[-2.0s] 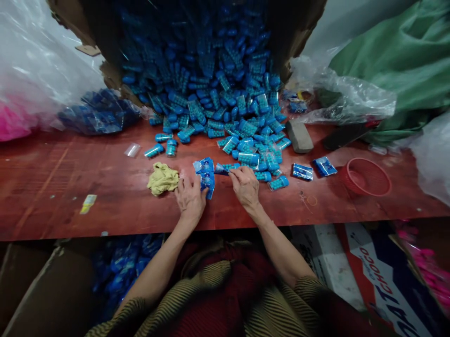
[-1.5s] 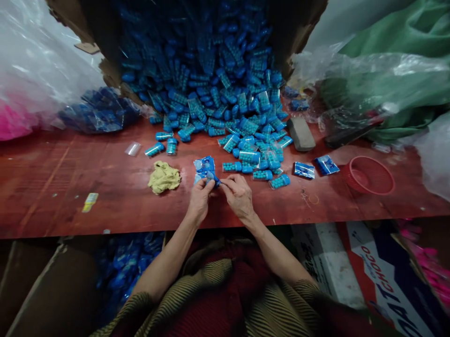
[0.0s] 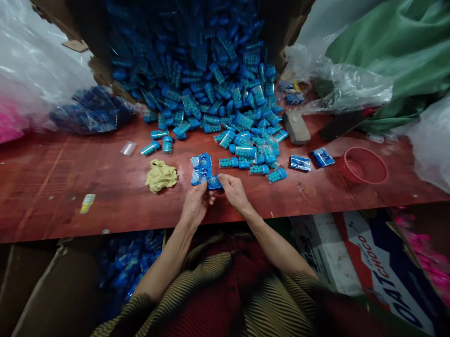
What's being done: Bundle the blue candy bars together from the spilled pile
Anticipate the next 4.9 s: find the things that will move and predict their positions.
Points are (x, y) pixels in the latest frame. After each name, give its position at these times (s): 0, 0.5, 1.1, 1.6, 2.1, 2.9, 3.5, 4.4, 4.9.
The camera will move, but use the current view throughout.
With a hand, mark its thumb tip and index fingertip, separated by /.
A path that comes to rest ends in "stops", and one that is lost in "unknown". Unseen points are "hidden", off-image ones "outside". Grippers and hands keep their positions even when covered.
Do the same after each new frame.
blue candy bottle: (229, 163) (229, 163) (224, 161) (222, 176) (222, 189) (223, 194) (219, 192) stops
blue printed wrapper sleeve: (214, 183) (215, 187) (205, 186) (203, 186) (204, 187) (208, 194) (211, 191) (212, 189) (212, 192)
left hand: (209, 180)/(209, 188) (209, 184)/(207, 190) (199, 183)/(200, 192) (198, 183)/(200, 191) (200, 185)/(202, 193) (202, 188)/(201, 194) (207, 185)/(207, 186) (220, 193)/(222, 187) (220, 196)/(224, 191)
right hand: (218, 173)/(221, 188) (218, 187)/(215, 172) (226, 167)/(222, 163) (225, 180)/(219, 174) (226, 191)/(219, 185) (222, 198)/(217, 188) (221, 197)/(216, 184) (220, 205)/(214, 178) (220, 212)/(214, 177)

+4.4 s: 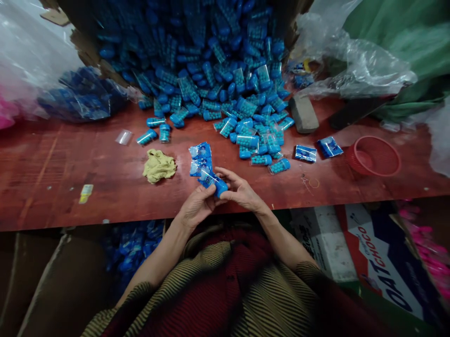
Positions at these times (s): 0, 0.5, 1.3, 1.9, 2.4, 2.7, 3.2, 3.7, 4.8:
blue printed wrapper sleeve: (210, 180) (211, 184) (209, 184) (212, 185) (208, 183) (208, 183) (213, 185) (215, 188) (213, 189)
left hand: (218, 185)/(221, 178) (219, 188)/(223, 182) (218, 184)/(223, 182) (222, 191)/(225, 185) (213, 186)/(217, 181) (211, 184)/(214, 181) (211, 182)/(212, 180) (214, 185)/(210, 185) (213, 187)/(211, 188)
right hand: (218, 197)/(213, 169) (219, 204)/(213, 168) (216, 200)/(213, 164) (222, 192)/(214, 170) (219, 191)/(217, 172) (220, 190)/(219, 173) (221, 191)/(213, 179) (219, 190)/(218, 181) (216, 192)/(215, 184)

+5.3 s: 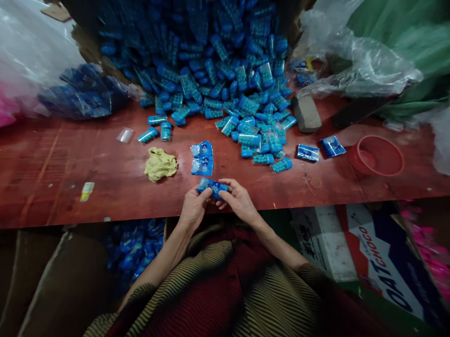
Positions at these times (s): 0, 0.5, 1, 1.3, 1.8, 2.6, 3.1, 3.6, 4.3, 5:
blue printed wrapper sleeve: hidden hidden hidden hidden (203, 176) (203, 167) (202, 166) (202, 165) (202, 164) (202, 168)
left hand: (214, 188)/(211, 190) (209, 193)/(206, 188) (129, 205)/(106, 194) (172, 160)/(162, 151) (175, 174)/(164, 164) (196, 173)/(192, 169) (202, 161)/(201, 164) (169, 169)/(158, 159) (161, 159)/(159, 155) (203, 167)/(200, 169)
right hand: (218, 192)/(217, 183) (210, 198)/(208, 186) (194, 200)/(188, 193) (208, 185)/(205, 177) (208, 180)/(203, 174) (207, 170)/(205, 166) (206, 166)/(203, 158) (190, 164)/(184, 154) (202, 170)/(201, 166) (205, 169)/(203, 161)

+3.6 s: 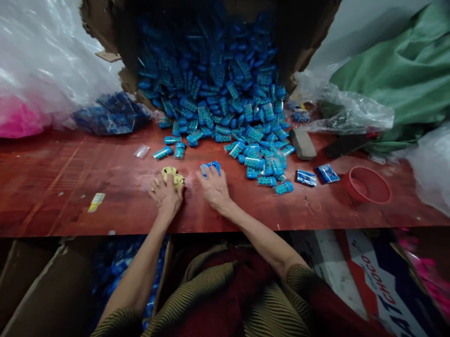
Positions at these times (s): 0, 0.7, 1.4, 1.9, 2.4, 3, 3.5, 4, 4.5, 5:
blue candy bottle: (255, 162) (255, 162) (255, 162) (255, 162) (255, 162) (255, 162) (255, 162) (255, 162) (255, 168) (240, 203)
blue printed wrapper sleeve: (211, 183) (210, 181) (212, 186) (213, 184) (219, 182) (217, 189) (220, 191) (222, 197) (219, 200) (219, 201)
left hand: (181, 184)/(171, 175) (174, 175)/(172, 171) (215, 184)/(211, 186) (209, 184)/(209, 184) (215, 190)/(207, 178) (221, 191)/(217, 192) (221, 194)/(217, 197) (220, 196)/(218, 199) (213, 198)/(215, 205) (212, 199)/(216, 205)
right hand: (202, 181)/(196, 172) (212, 187)/(210, 184) (216, 187)/(214, 179) (220, 179)/(216, 179) (227, 173)/(223, 176) (225, 188)/(225, 193) (225, 192)/(225, 199) (233, 186)/(232, 195) (247, 172)/(247, 168) (240, 209)/(235, 201)

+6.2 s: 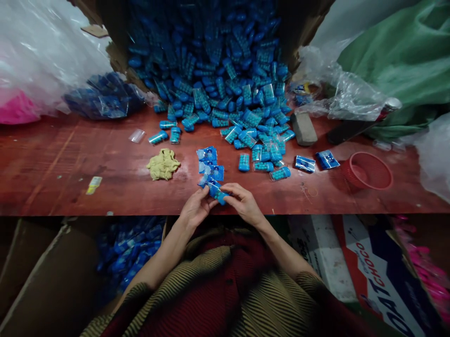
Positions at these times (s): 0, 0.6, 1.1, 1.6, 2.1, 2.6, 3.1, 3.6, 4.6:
left hand: (211, 186)/(212, 185) (218, 195)/(222, 187) (222, 194)/(222, 185) (224, 193)/(224, 184) (226, 191)/(227, 186) (226, 192)/(227, 188) (220, 189)/(224, 186) (219, 189)/(220, 185) (121, 216)/(96, 209)
right hand: (222, 197)/(216, 189) (227, 207)/(216, 174) (228, 194)/(218, 174) (229, 194)/(217, 172) (231, 188)/(220, 173) (228, 189)/(219, 174) (221, 195)/(219, 178) (219, 198)/(219, 180) (194, 179)/(193, 165)

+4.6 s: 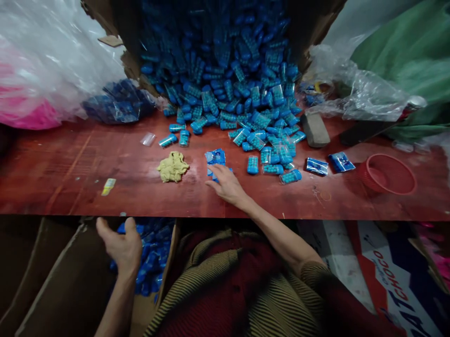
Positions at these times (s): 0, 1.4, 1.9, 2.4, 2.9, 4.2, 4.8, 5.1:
blue candy bottle: (252, 165) (252, 165) (252, 165) (252, 165) (252, 165) (252, 165) (247, 168) (242, 184)
left hand: (134, 217)/(111, 210) (217, 178)/(220, 180) (221, 177)/(220, 182) (219, 181)/(214, 183) (217, 177)/(214, 178) (224, 177)/(222, 180) (219, 179)/(220, 188) (217, 181)/(219, 187)
right hand: (203, 181)/(202, 167) (222, 180)/(223, 172) (224, 175)/(226, 185) (221, 170)/(222, 182) (219, 173)/(219, 171) (230, 172)/(231, 185) (246, 173)/(243, 166) (247, 188)/(239, 181)

